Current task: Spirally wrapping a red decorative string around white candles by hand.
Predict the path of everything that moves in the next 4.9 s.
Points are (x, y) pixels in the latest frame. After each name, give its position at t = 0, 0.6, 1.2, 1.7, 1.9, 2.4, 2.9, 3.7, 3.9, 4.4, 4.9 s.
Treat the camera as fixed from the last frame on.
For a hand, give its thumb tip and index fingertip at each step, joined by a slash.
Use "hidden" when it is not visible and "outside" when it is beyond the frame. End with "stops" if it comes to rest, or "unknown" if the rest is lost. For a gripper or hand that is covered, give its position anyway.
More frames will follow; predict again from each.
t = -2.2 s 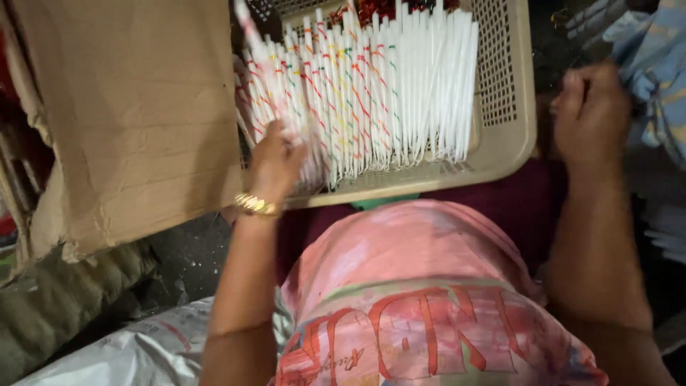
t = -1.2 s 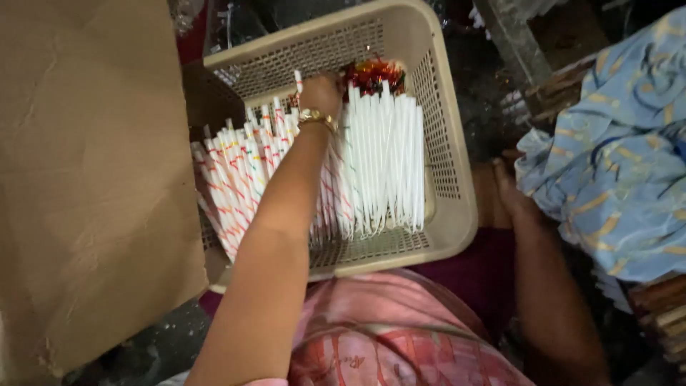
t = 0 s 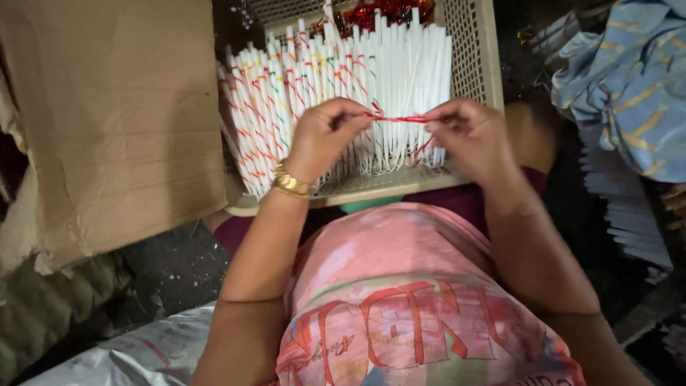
white taper candle: hidden hidden hidden hidden hidden hidden hidden hidden (397, 71) (412, 137) (416, 144)
red decorative string: (399, 119) (316, 131) (337, 149) (395, 154) (446, 141) (461, 131) (374, 143) (495, 181) (497, 173) (463, 153) (462, 163)
left hand: (368, 126)/(371, 116) (330, 137)/(323, 130) (343, 144)/(347, 139) (323, 124)/(326, 112) (268, 108)/(271, 99) (437, 158)/(444, 141) (338, 139)/(343, 126) (407, 111)/(410, 88) (403, 65)/(408, 47) (435, 163)/(441, 155) (438, 165)/(442, 160)
right hand: (428, 128)/(430, 117) (429, 130)/(424, 110) (430, 118)/(435, 112) (420, 132)/(422, 128) (462, 121)/(470, 120) (500, 109)/(492, 108) outside (534, 211)/(526, 203) (514, 181)/(483, 209) (479, 157)/(469, 171) (473, 162)/(468, 171)

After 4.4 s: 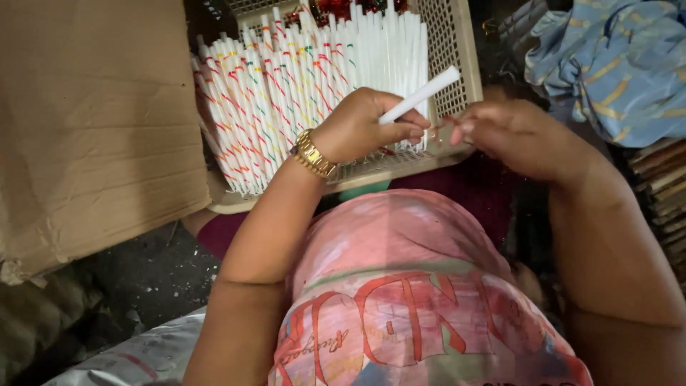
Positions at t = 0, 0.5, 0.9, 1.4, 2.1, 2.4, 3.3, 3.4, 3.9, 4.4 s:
white taper candle: (397, 112) (401, 119) (387, 116) (380, 126) (326, 142) (322, 129) (343, 125) (352, 112) (367, 112) (372, 135)
red decorative string: (448, 124) (446, 135) (435, 140) (414, 134) (391, 150) (418, 135) (389, 132) (399, 118) (419, 96) (399, 106)
left hand: (421, 135)/(427, 127) (424, 138)/(427, 133) (415, 127)/(420, 120) (404, 150)/(410, 142) (364, 151)/(362, 145) (354, 132)/(353, 120) (349, 123)/(366, 97) (347, 109)/(364, 90) (377, 110)/(376, 80) (377, 117)/(377, 95)
right hand: (463, 127)/(454, 143) (456, 134)/(451, 144) (454, 142)/(445, 157) (419, 133)/(429, 141) (362, 145)/(360, 137) (393, 138)/(393, 128) (397, 133)/(396, 126) (408, 122)/(408, 114) (388, 92)/(395, 88) (387, 106)/(397, 103)

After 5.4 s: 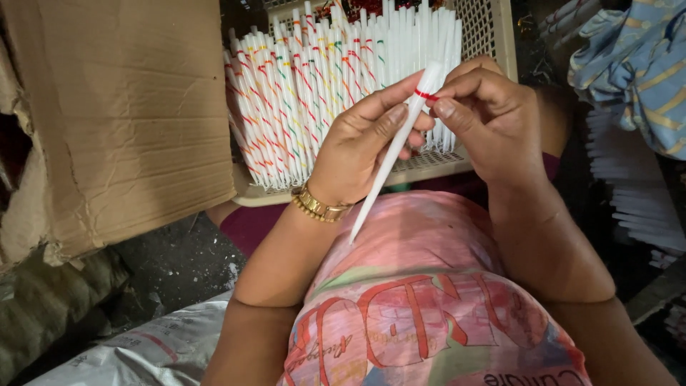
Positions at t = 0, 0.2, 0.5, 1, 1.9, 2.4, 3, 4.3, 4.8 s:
white taper candle: (397, 146) (392, 151) (385, 145) (374, 120) (388, 84) (370, 80) (288, 99) (276, 107) (308, 94)
red decorative string: (428, 96) (427, 100) (422, 108) (379, 124) (397, 120) (404, 130) (413, 136) (415, 134) (458, 114)
left hand: (401, 114)/(418, 79) (413, 130)/(416, 86) (409, 110)/(414, 94) (345, 45)/(357, 15) (390, 105)/(381, 55) (397, 122)/(390, 93) (406, 138)/(373, 82) (391, 133)/(397, 110) (397, 129)/(401, 104)
right hand: (436, 102)/(437, 100) (436, 102)/(434, 103) (428, 109)/(428, 112) (393, 140)/(392, 146) (401, 133)/(408, 136) (410, 137)/(414, 137) (417, 135)/(433, 135) (421, 124)/(430, 128) (466, 111)/(455, 118)

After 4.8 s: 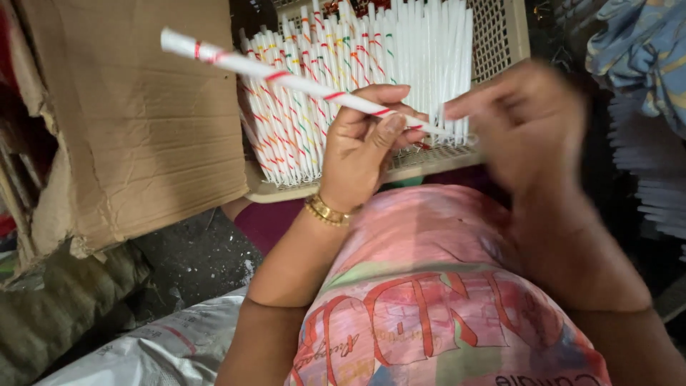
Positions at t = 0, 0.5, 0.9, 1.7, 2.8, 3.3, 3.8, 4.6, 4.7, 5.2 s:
white taper candle: hidden hidden hidden (418, 35) (527, 101) (398, 63) (427, 113) (440, 141) (442, 143) (428, 136)
red decorative string: (463, 104) (505, 84) (539, 68) (541, 59) hidden (456, 103) (468, 113) (488, 111) (478, 116) (465, 89)
left hand: (400, 121)/(404, 95) (297, 135)/(264, 115) (449, 93)/(442, 67) (426, 56)/(431, 52) (481, 124)/(483, 106) (434, 102)/(435, 87) (425, 110)/(441, 75) (448, 120)/(454, 97) (442, 117)/(456, 98) (436, 104)/(452, 65)
right hand: (472, 101)/(459, 108) (605, 54)/(616, 70) (613, 63)/(549, 70) (548, 86)/(540, 59) (541, 76)/(465, 54) (460, 110)/(461, 99) (456, 113)/(459, 113) (458, 117)/(464, 107) (461, 117)/(467, 110) (478, 95)/(483, 97)

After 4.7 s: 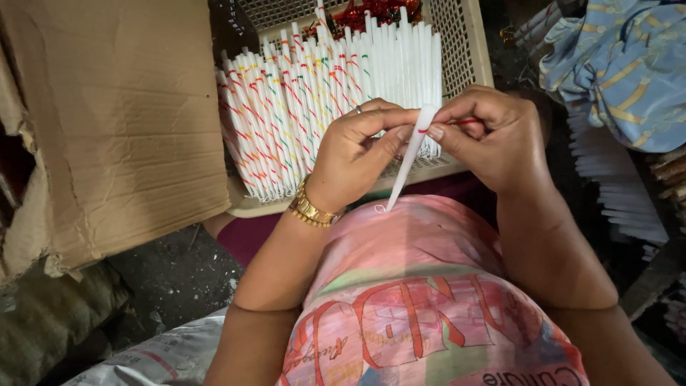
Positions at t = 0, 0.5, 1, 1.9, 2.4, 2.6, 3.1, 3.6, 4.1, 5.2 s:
white taper candle: (411, 152) (398, 146) (399, 153) (363, 121) (370, 81) (366, 81) (357, 72) (329, 68) (293, 84) (289, 129)
red decorative string: (442, 127) (428, 102) (428, 105) (370, 129) (400, 150) (382, 126) (395, 128) (403, 127) (412, 137) (418, 146)
left hand: (408, 128)/(419, 111) (403, 116)/(416, 81) (421, 132)/(424, 95) (306, 60)/(328, 32) (394, 112)/(381, 67) (363, 96)/(363, 63) (391, 128)/(386, 89) (397, 130)/(372, 73) (399, 139)/(369, 80) (387, 146)/(324, 82)
right hand: (426, 128)/(431, 121) (440, 107)/(445, 109) (437, 106)/(438, 110) (381, 140)/(379, 145) (390, 127)/(397, 131) (391, 137)/(395, 141) (398, 134)/(402, 136) (408, 127)/(411, 129) (422, 133)/(430, 129) (406, 151)/(429, 154)

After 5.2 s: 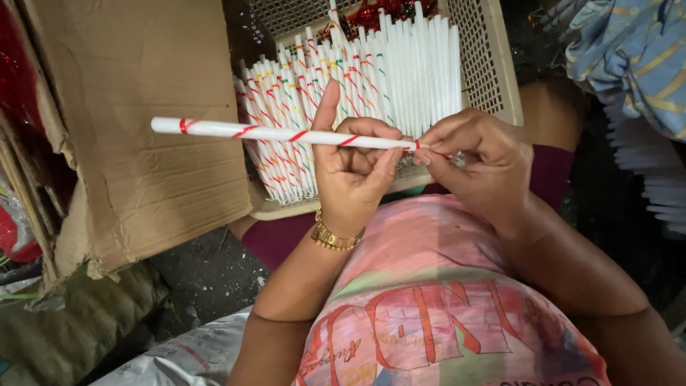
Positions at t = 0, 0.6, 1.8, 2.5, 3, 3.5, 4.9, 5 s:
white taper candle: (297, 136) (300, 139) (287, 155) (290, 104) hidden hidden hidden hidden
white taper candle: hidden hidden hidden hidden hidden (432, 84) (426, 166) (424, 170)
red decorative string: (427, 148) (428, 150) (415, 135) (554, 123) (536, 121) (506, 117) (485, 134) (485, 137)
left hand: (395, 148)/(330, 88) (395, 150)/(333, 89) (391, 146)/(389, 108) (329, 151)/(314, 128) (432, 104)/(425, 87) (431, 96)/(431, 80) (437, 144)/(435, 117) (435, 146)/(436, 120)
right hand: (414, 153)/(438, 156) (425, 150)/(445, 147) (414, 132)/(430, 138) (673, 103)/(683, 106) (574, 112)/(568, 112) (521, 111)/(519, 115) (446, 130)/(457, 125) (446, 132)/(456, 129)

